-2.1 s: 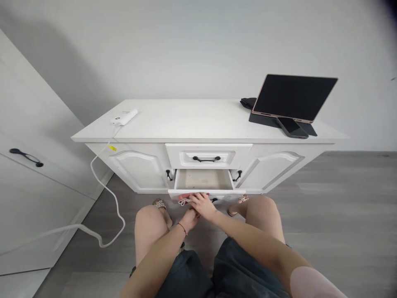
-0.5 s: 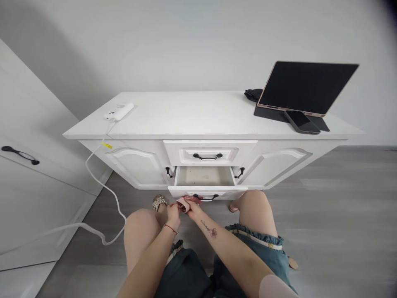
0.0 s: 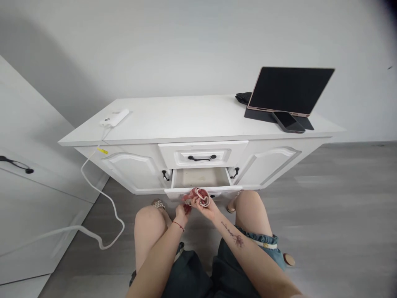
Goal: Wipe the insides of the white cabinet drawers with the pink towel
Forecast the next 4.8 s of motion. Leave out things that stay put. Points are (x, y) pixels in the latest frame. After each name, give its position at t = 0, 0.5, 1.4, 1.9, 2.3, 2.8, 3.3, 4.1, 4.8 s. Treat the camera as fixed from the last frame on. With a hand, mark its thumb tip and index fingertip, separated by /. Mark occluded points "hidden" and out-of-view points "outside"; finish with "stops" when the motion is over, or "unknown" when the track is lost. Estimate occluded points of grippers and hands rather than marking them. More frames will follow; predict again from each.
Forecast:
pink patterned towel: (198, 197) (240, 189) (243, 182) (244, 179) (236, 208) (235, 244) (231, 255) (237, 266) (227, 258)
white drawer with black handle: (202, 185) (202, 184) (200, 175) stops
left hand: (186, 201)/(186, 199) (201, 197)/(197, 197) (199, 179)/(196, 180) (199, 176)/(198, 178) (230, 204)/(228, 200) (223, 237)/(217, 228) (210, 234)/(211, 222) (221, 244)/(230, 229) (211, 234)/(219, 232)
right hand: (200, 194)/(197, 193) (241, 185)/(239, 186) unknown

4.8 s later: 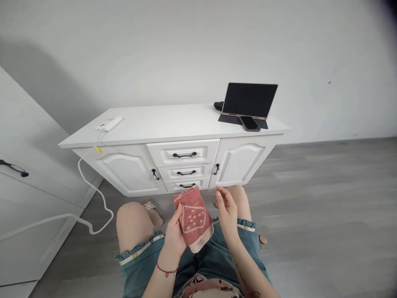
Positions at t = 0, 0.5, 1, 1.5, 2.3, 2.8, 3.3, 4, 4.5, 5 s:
pink patterned towel: (194, 219) (194, 219) (195, 210) (179, 221) (184, 224) (188, 220) (200, 197) (213, 196) (192, 178) (176, 164)
white drawer with black handle: (184, 153) (184, 153) (184, 153) (184, 153) (184, 153) (184, 153) (184, 153) (183, 154) (180, 166) (185, 177)
left hand: (184, 204)/(190, 202) (187, 204)/(185, 195) (186, 200)/(181, 191) (171, 205)/(180, 204) (174, 202)/(176, 200) (179, 199)/(177, 198) (187, 176)/(186, 176) (181, 157)/(180, 158) (181, 177)/(179, 179) (180, 190)/(180, 193)
right hand: (218, 193)/(216, 188) (195, 204)/(190, 202) (201, 196)/(198, 193) (176, 239)/(174, 212) (186, 231)/(181, 213) (192, 216)/(187, 211) (203, 196)/(202, 197) (216, 193)/(213, 196) unknown

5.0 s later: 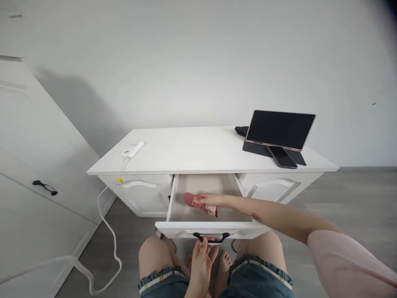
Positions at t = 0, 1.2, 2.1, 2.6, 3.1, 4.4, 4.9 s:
pink patterned towel: (200, 203) hidden hidden (212, 184) (213, 180) (215, 218) (248, 221)

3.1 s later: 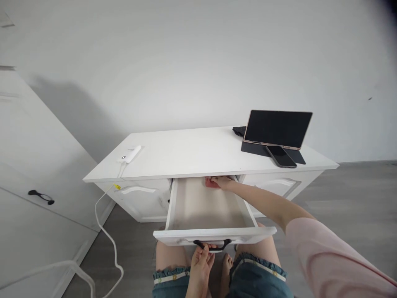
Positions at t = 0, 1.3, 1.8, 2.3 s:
pink patterned towel: (212, 182) (216, 222) (249, 224) (296, 227)
white drawer with black handle: (209, 220) (209, 222) (209, 216) (209, 206)
left hand: (207, 246)/(205, 251) (208, 248)/(209, 248) (208, 242)/(208, 245) (206, 222)/(206, 224)
right hand: (218, 189)/(211, 182) (226, 223)/(216, 224) unknown

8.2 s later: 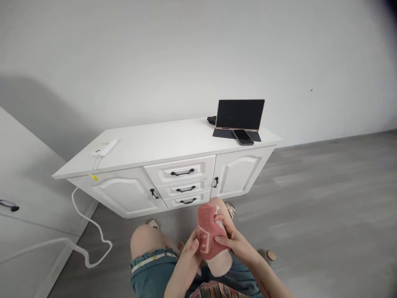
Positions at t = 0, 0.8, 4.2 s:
pink patterned towel: (212, 237) (210, 273) (195, 197)
white drawer with black handle: (185, 188) (185, 188) (184, 208)
left hand: (198, 239)/(205, 228) (185, 264)/(193, 246) (190, 226)/(189, 224)
right hand: (218, 238)/(214, 222) (219, 264)/(216, 252) (195, 191)/(194, 193)

